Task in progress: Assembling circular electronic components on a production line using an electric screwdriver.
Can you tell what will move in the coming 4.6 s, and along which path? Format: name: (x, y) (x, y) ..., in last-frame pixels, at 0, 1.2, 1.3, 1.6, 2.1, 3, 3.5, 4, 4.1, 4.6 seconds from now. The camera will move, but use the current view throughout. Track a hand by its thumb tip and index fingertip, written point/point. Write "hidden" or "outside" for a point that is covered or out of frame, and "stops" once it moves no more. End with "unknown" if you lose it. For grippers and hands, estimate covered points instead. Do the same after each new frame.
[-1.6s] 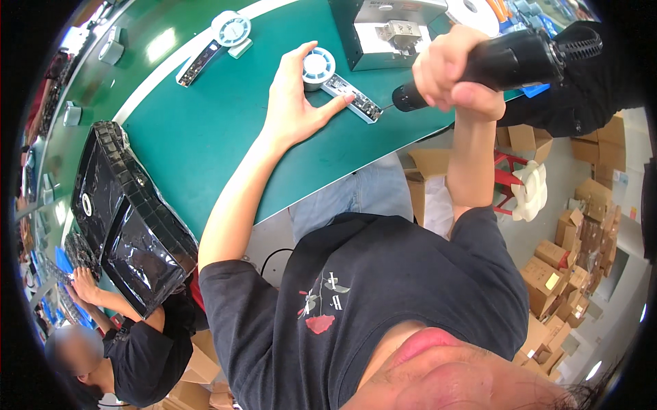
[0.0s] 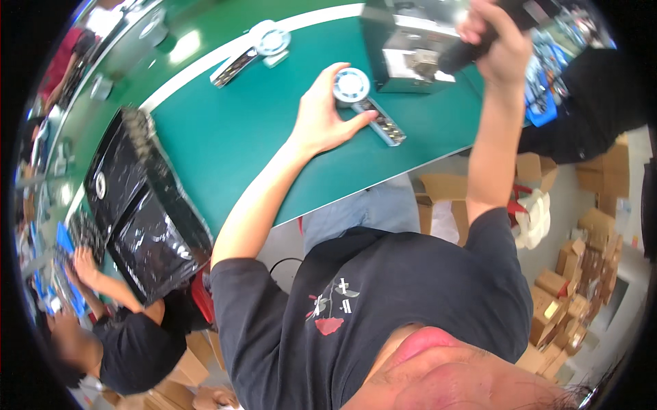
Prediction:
black electric screwdriver: (495, 33) (442, 40) (440, 39) (442, 41) (531, 50) (487, 51) (450, 43) (446, 41) (454, 41) (469, 47)
left hand: (373, 113)/(348, 65) (380, 114)/(354, 62) (381, 114)/(354, 63) (378, 115)/(350, 63) (375, 114)/(350, 64) (376, 111)/(352, 62) (379, 112)/(353, 63) (379, 113)/(352, 63) (379, 112)/(357, 63) (374, 111)/(367, 101)
right hand: (480, 4)/(479, 5) (386, 30)/(402, 28) (385, 30)/(400, 28) (394, 27)/(405, 26) (582, 36)/(578, 39) (454, 16)/(459, 19) (399, 20)/(413, 19) (397, 20)/(411, 16) (407, 16)/(421, 13) (444, 17)/(445, 17)

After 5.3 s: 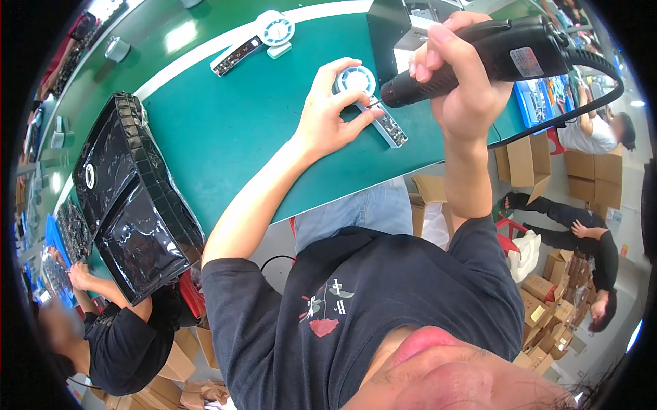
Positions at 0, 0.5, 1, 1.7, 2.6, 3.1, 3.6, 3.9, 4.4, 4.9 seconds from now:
black electric screwdriver: (477, 58) (463, 50) (460, 53) (440, 64) (463, 120) (468, 133) (478, 131) (485, 121) (468, 137) (457, 126)
light blue handheld fan with exposed circuit board: (371, 105) (370, 106) (373, 106) (378, 114) (363, 109) (367, 106) (375, 116) (376, 117) (367, 114) (398, 13)
left hand: (376, 115)/(365, 104) (377, 116)/(367, 86) (379, 116)/(369, 79) (378, 115)/(372, 76) (391, 135)/(376, 121) (391, 131)/(381, 117) (391, 135)/(381, 125) (390, 137)/(378, 129) (381, 138)/(376, 122) (345, 58)/(332, 39)
right hand: (445, 33)/(445, 27) (418, 24)/(435, 20) (402, 35)/(417, 35) (378, 107)/(389, 82) (473, 91)/(460, 86) (490, 108)/(472, 98) (492, 114)/(475, 102) (491, 112)/(473, 101) (488, 109)/(473, 96) (482, 106)/(467, 93)

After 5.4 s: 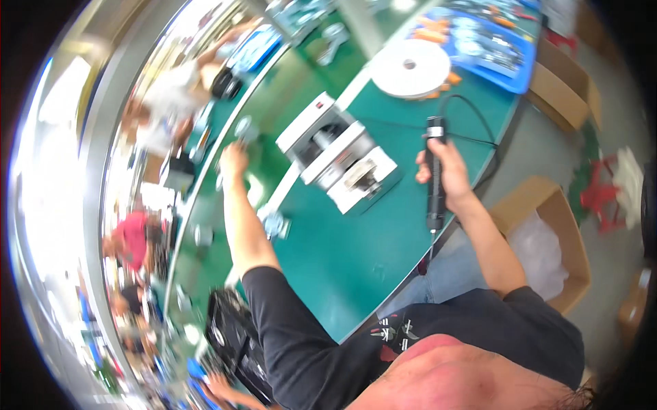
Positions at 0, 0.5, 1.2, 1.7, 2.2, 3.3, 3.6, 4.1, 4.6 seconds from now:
light blue handheld fan with exposed circuit board: (223, 178) (235, 154) stops
left hand: (241, 151)/(240, 148) (253, 152)/(253, 146) (287, 203)/(279, 200) (339, 264)/(338, 263) (309, 256)/(293, 249) (270, 235)/(261, 224) (270, 235)/(262, 225) (268, 236)/(261, 227) (273, 234)/(261, 229)
right hand: (428, 140)/(425, 144) (427, 139)/(424, 141) (403, 157)/(443, 121) (402, 158)/(424, 124) (415, 166)/(430, 138) (432, 165)/(441, 139) (438, 163)/(449, 137) (435, 167)/(446, 139) (502, 188)/(514, 175)

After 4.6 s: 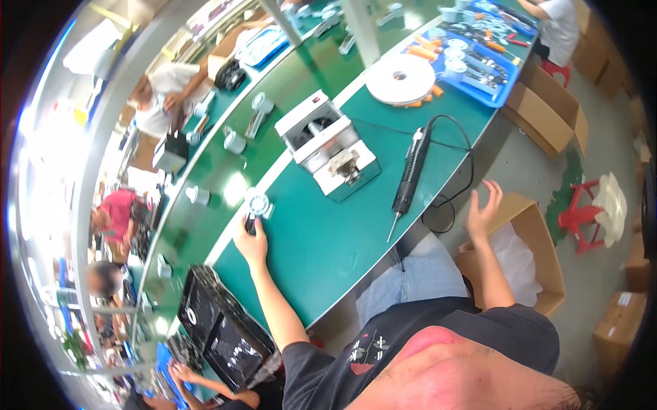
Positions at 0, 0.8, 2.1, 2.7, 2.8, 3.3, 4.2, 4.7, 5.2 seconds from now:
light blue handheld fan with exposed circuit board: (255, 212) (225, 261) (228, 254) stops
left hand: (260, 217)/(249, 212) (216, 253)/(222, 251) (227, 250)/(231, 252) (227, 251)/(232, 254) (226, 251)/(231, 253) (226, 252)/(231, 255) (227, 250)/(232, 253) (226, 251)/(230, 254) (231, 252)/(236, 253)
right hand: (476, 194)/(488, 183) (478, 299)/(485, 299) (489, 299)/(496, 299) (490, 299)/(497, 299) (490, 299)/(496, 299) (489, 299)/(496, 299) (492, 297)/(499, 298) stops

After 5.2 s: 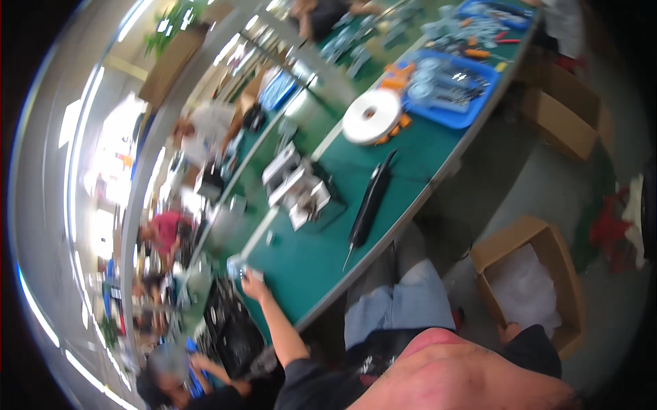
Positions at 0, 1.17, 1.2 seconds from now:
light blue handheld fan with exposed circuit board: (242, 270) (238, 214) (241, 213)
left hand: (245, 266)/(250, 267) (238, 222)/(236, 216) (237, 222)/(236, 215)
right hand: (500, 325)/(508, 327) (502, 320)/(518, 317) (501, 320)/(518, 318)

